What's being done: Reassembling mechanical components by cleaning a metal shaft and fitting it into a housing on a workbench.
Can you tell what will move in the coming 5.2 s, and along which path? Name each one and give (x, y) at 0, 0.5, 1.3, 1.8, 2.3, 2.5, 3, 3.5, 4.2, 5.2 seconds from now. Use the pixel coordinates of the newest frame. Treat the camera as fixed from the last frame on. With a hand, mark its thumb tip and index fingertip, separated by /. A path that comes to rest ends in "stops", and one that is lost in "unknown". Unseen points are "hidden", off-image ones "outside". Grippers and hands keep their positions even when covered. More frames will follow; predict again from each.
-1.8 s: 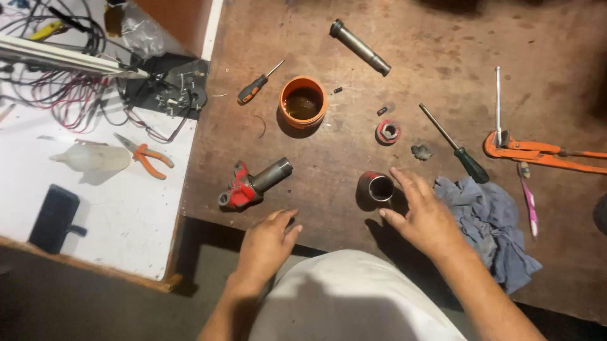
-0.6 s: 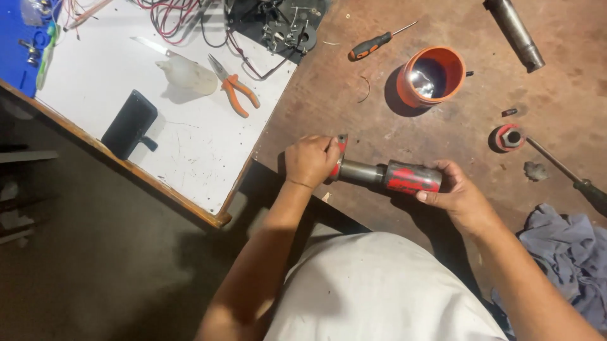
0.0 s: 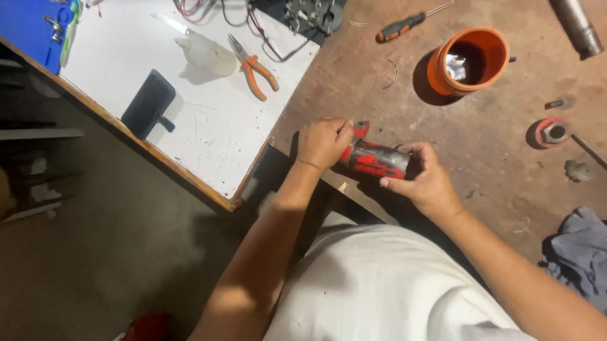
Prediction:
red jack base with steel tube: (351, 146) (350, 142) (347, 142) (349, 145) (350, 145) (345, 141) (338, 144) (340, 143) (344, 139) (344, 138)
worn red cylindrical sleeve: (380, 161) (374, 157) (369, 156) (377, 159) (436, 165) (435, 163) (440, 158) (448, 161) stops
left hand: (354, 125)/(343, 140) (350, 122)/(340, 140) (349, 122)/(338, 140) (349, 122)/(339, 140) (337, 115)/(328, 138) (332, 115)/(328, 135) (331, 112)/(338, 128) (331, 110)/(338, 127) stops
right hand: (381, 183)/(403, 150) (379, 179)/(392, 149) (369, 179)/(380, 144) (378, 183)/(384, 149) (429, 184)/(444, 156) (429, 185)/(448, 153) (433, 176)/(456, 146) (378, 193)/(376, 172) (336, 181)/(328, 139) (336, 196)/(336, 153)

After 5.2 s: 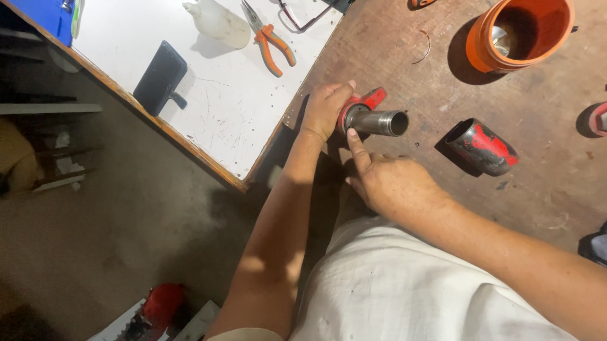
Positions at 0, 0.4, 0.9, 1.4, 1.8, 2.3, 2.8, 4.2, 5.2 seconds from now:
red jack base with steel tube: (365, 118) (364, 120) (366, 120) (367, 120) (369, 118) (368, 121) (363, 124) (354, 112) (354, 110)
worn red cylindrical sleeve: (483, 147) (483, 147) (483, 147) (483, 147) (483, 147) (483, 147) (475, 143) (389, 123) (383, 123)
left hand: (358, 86)/(357, 106) (358, 87)/(358, 105) (358, 86)/(360, 105) (356, 85)/(361, 101) (356, 83)/(364, 98) (353, 83)/(363, 98) (349, 85)/(361, 101) (349, 83)/(345, 112) (349, 83)/(346, 110)
right hand: (355, 182)/(357, 134) (361, 171)/(371, 140) (345, 140)/(377, 160) (350, 132)/(371, 132) (363, 128)/(384, 143) (364, 162)/(369, 142) (463, 159)/(481, 150) (383, 147)/(389, 99) (370, 147)/(381, 102)

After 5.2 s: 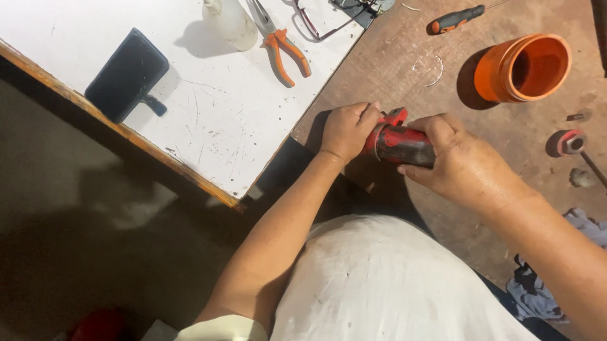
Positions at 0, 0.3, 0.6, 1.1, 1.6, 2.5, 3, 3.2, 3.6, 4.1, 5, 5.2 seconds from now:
red jack base with steel tube: (377, 133) (379, 134) (379, 134) (380, 135) (371, 150) (334, 134) (360, 152) (382, 138) (434, 184) (429, 179) (417, 170) (414, 170)
worn red cylindrical sleeve: (406, 146) (416, 148) (414, 145) (413, 144) (404, 171) (348, 165) (351, 142) (387, 164) (457, 178) (451, 175) (437, 148) (434, 147)
steel piston shaft: hidden outside outside outside outside outside outside outside outside outside outside (597, 17)
left hand: (376, 106)/(367, 131) (376, 107)/(372, 131) (377, 106)/(365, 130) (378, 107)/(365, 130) (388, 191)/(373, 119) (367, 178)/(351, 142) (380, 170)/(354, 134) (404, 192)/(392, 148) (434, 216)/(451, 158) (453, 194)/(447, 155) (447, 174)/(432, 141) (455, 182)/(422, 144)
right hand: (405, 173)/(415, 129) (431, 164)/(452, 131) (427, 161)/(444, 128) (425, 162)/(448, 124) (418, 205)/(428, 157) (370, 194)/(376, 153) (416, 198)/(418, 174) (425, 210)/(432, 163) (459, 205)/(472, 158) (462, 204)/(462, 174) (600, 34)/outside (597, 40)/outside

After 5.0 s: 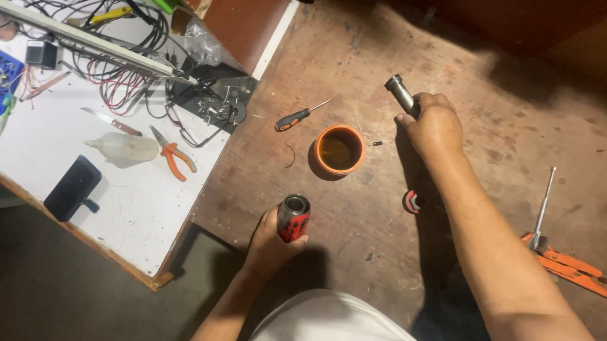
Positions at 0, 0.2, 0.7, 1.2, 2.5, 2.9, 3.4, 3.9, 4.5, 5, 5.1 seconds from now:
red jack base with steel tube: (292, 237) (291, 238) (288, 252) (284, 254) (283, 231) (283, 231) (278, 244) (281, 234) (288, 237) stops
worn red cylindrical sleeve: (294, 217) (293, 217) (290, 218) (286, 223) (247, 172) (245, 174) (239, 181) stops
steel piston shaft: (405, 98) (406, 102) (407, 203) (369, 246) (358, 240) (351, 234) (332, 233) (312, 168) (303, 169) stops
left hand: (303, 240)/(289, 212) (310, 246)/(286, 214) (306, 254)/(290, 228) (295, 252)/(271, 206) (259, 184)/(242, 176) (260, 185)/(231, 163) (295, 219)/(306, 195) (286, 206)/(285, 191) (284, 218)/(294, 207) (286, 217)/(286, 213) (286, 217)/(284, 215)
right hand: (399, 115)/(415, 102) (409, 118)/(420, 108) (409, 219)/(407, 203) (371, 260)/(366, 246) (366, 252)/(355, 247) (355, 243)/(345, 241) (335, 248)/(325, 223) (316, 160)/(314, 176) (302, 148)/(310, 170) (302, 148)/(307, 166) (301, 151)/(307, 184)

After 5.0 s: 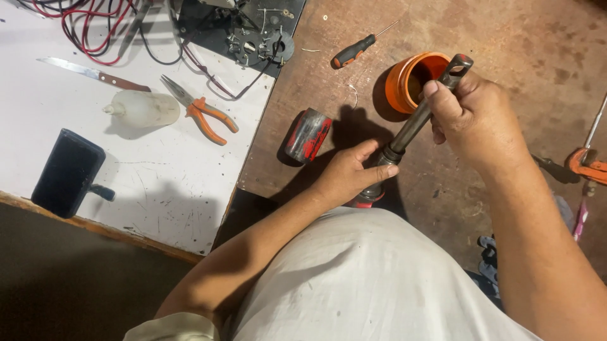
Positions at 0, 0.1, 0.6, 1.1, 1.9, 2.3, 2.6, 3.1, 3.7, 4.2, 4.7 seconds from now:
steel piston shaft: (424, 110) (424, 112) (422, 118) (412, 126) (421, 118) (408, 128) (422, 115) (423, 120) (423, 121) (408, 131) (398, 145)
left hand: (396, 169)/(388, 165) (396, 169)/(385, 167) (409, 169)/(395, 160) (406, 170)/(396, 158) (406, 171)/(397, 156) (406, 170)/(395, 159) (404, 169)/(390, 158) (405, 173)/(396, 158) (402, 175)/(397, 160) (408, 174)/(397, 162) (407, 174)/(398, 163)
right hand: (431, 85)/(433, 107) (430, 89)/(440, 130) (435, 66)/(436, 98) (409, 82)/(410, 117) (433, 64)/(420, 105) (406, 87)/(403, 121) (430, 57)/(426, 95) (431, 68)/(425, 105) (426, 73)/(427, 103) (393, 97)/(403, 123) (369, 125)/(374, 151)

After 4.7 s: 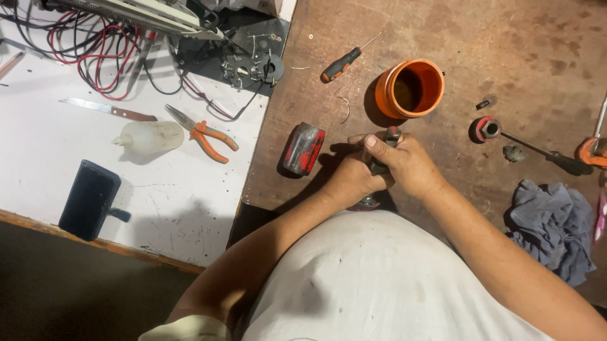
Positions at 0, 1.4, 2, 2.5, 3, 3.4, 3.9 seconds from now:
red jack base with steel tube: (367, 200) (369, 202) (368, 204) (371, 210) (375, 209) (376, 196) (381, 194)
steel piston shaft: (385, 150) (396, 149) (396, 153) (402, 152) (512, 135) (454, 199) (453, 187)
left hand: (402, 176)/(394, 165) (407, 176)/(394, 166) (402, 177)/(394, 175) (403, 174)/(386, 176) (405, 187)/(379, 160) (401, 185)/(372, 174) (404, 175)/(376, 165)
right hand: (354, 133)/(363, 157) (362, 115)/(362, 137) (358, 121)/(361, 136) (393, 104)/(386, 116) (424, 157)/(433, 156) (418, 197)/(428, 184) (428, 190)/(433, 171)

